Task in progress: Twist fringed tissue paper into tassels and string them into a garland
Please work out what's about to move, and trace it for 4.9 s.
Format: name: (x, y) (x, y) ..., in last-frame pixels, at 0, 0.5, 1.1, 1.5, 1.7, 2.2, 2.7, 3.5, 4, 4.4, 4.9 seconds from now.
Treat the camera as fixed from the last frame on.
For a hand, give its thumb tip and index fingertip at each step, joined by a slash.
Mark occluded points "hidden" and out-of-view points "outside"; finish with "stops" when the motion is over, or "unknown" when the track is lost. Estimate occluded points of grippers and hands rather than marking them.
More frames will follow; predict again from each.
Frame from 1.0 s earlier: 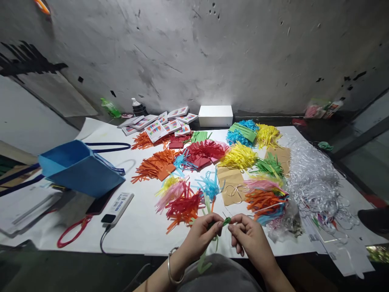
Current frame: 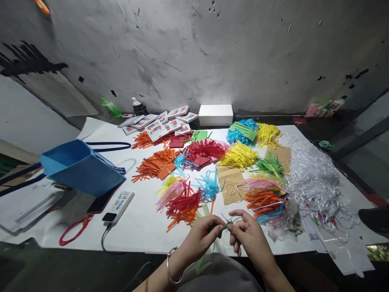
green paper tassel: (214, 237) (201, 231) (216, 208) stops
yellow paper tassel: (169, 184) (169, 184) (163, 185) (170, 181) (168, 175) (207, 205) (210, 216) (209, 212) (209, 198) (191, 195) (194, 240)
white ribbon with needle: (232, 221) (248, 214) (246, 204) (241, 204) (239, 203) (232, 195) (235, 201) (231, 212) (230, 212) (233, 210) (246, 215)
left hand: (225, 227)/(226, 233) (234, 245)/(238, 240) (180, 184)/(180, 184) (170, 179)/(171, 178) (171, 173)/(173, 173) (215, 206)/(218, 207) (219, 208)/(221, 210) (219, 211)/(219, 210) (220, 213)/(219, 214) (222, 218)/(223, 219) (223, 222)/(226, 223)
right hand: (227, 223)/(228, 222) (253, 202)/(252, 206) (245, 212)/(246, 212) (235, 212)/(236, 215) (233, 211)/(233, 215) (226, 202)/(224, 206) (230, 207)/(226, 208) (229, 216)/(226, 218) (228, 215)/(226, 220) (225, 211)/(224, 208) (243, 208)/(241, 209)

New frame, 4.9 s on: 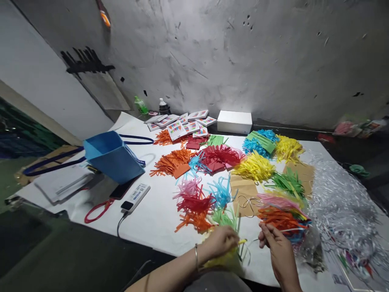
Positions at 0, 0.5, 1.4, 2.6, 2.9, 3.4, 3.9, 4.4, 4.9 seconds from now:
yellow paper tassel: (224, 255) (243, 230) stops
pink paper tassel: (189, 188) (188, 187) (233, 235) (219, 241) (237, 243) stops
red paper tassel: (196, 204) (196, 204) (196, 204) (196, 204) (198, 210) (222, 219) (232, 235) (232, 227) (233, 247)
white ribbon with needle: (263, 234) (254, 238) (252, 218) (259, 237) (274, 235) (254, 220) (245, 224) (253, 228) (249, 232)
left hand: (235, 236)/(238, 237) (191, 182)/(193, 181) (240, 223)/(243, 225) (247, 262)/(251, 266) (224, 215)/(226, 215) (224, 219)/(230, 212) (231, 238)/(237, 232) (221, 213)/(224, 205) (241, 228)/(241, 232)
right hand: (261, 226)/(257, 226) (251, 239)/(249, 244) (247, 221)/(246, 223) (256, 227)/(252, 232) (276, 229)/(270, 226) (254, 226)/(248, 222) (243, 228)/(238, 228) (253, 235)/(246, 229) (250, 238)/(244, 237)

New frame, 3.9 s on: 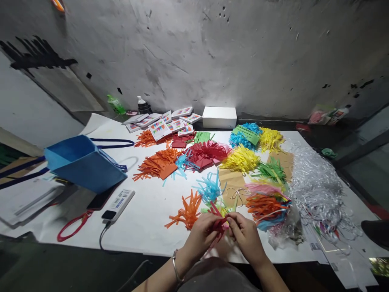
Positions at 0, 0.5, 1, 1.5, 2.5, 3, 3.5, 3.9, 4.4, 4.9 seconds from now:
red paper tassel: (217, 226) (217, 219) (218, 237) (219, 222) (220, 223) (220, 225) (220, 228) (221, 233) (221, 232) (219, 226)
white ribbon with needle: (232, 214) (239, 217) (235, 221) (235, 220) (234, 218) (235, 219) (236, 221) (237, 222) stops
left hand: (219, 230)/(225, 223) (208, 207)/(211, 199) (227, 218)/(228, 222) (227, 219)/(229, 218) (228, 216)/(228, 217) (228, 218)/(229, 220) (229, 220)/(228, 221) (231, 222)/(229, 224) (232, 223)/(229, 225) (230, 228)/(231, 228)
right hand: (229, 218)/(225, 219) (240, 223)/(233, 218) (236, 226)/(232, 226) (234, 224)/(231, 230) (234, 221)/(231, 227) (234, 222)/(231, 228) (236, 224)/(233, 231) (237, 225)/(234, 231) stops

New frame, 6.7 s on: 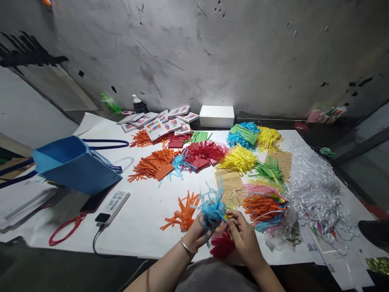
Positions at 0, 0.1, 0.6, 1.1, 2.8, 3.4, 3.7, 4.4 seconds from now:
light blue paper tassel: (212, 211) (211, 211) (211, 213) (210, 239) (203, 246) (213, 235) stops
orange paper tassel: (184, 213) (184, 213) (184, 213) (184, 213) (184, 213) (186, 216) (192, 222) (196, 223)
white ribbon with needle: (231, 215) (229, 216) (238, 213) (231, 216) (243, 231) (238, 223) (224, 227) (227, 225)
left hand: (217, 208)/(219, 211) (215, 208)/(217, 211) (200, 204)/(199, 204) (226, 224)/(229, 230) (232, 257)/(236, 257) (200, 216)/(201, 217) (211, 222)/(210, 224) (215, 226)/(216, 232)
right hand: (229, 221)/(225, 215) (226, 221)/(223, 217) (236, 218)/(231, 217) (233, 222)/(226, 217) (244, 218)/(244, 221) (236, 225)/(234, 223) (221, 232)/(218, 229) (222, 227)/(221, 228)

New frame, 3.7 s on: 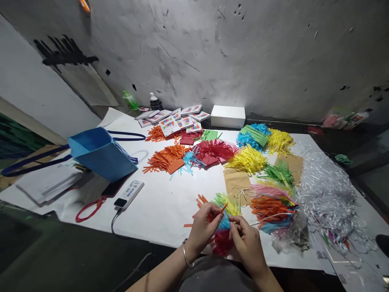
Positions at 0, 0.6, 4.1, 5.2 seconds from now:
multicolored tassel garland: (273, 207) (273, 207) (273, 207) (237, 214)
white ribbon with needle: (233, 220) (236, 218) (208, 204) (202, 196)
left hand: (221, 214)/(220, 215) (225, 218)/(226, 224) (180, 207)/(184, 192) (248, 226)/(243, 234)
right hand: (231, 223)/(227, 221) (232, 220)/(231, 221) (201, 219)/(204, 223) (218, 257)/(217, 255)

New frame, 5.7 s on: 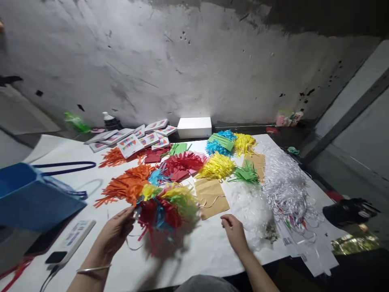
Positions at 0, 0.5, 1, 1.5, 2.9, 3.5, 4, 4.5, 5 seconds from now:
multicolored tassel garland: (164, 211) (111, 230) (78, 254) (96, 234) (137, 244) (122, 248) (142, 240) (147, 240) (161, 235)
white ribbon with needle: (134, 239) (170, 208) (162, 222) (175, 220) (187, 223) (162, 229) (187, 213) (191, 214) (197, 216)
left hand: (137, 209)/(135, 209) (92, 227)/(90, 232) (37, 255)/(47, 255) (82, 228)/(89, 227) (109, 243)/(116, 246) (95, 245)/(100, 250) (123, 237)/(125, 241) (130, 230)/(132, 238) (151, 228)/(154, 233)
right hand: (224, 220)/(220, 219) (187, 219)/(182, 212) (164, 212)/(166, 216) (252, 208)/(254, 198) (174, 237)/(167, 242) (171, 225)/(174, 230) (193, 209)/(195, 215) (204, 208)/(207, 213) (206, 213)/(208, 215)

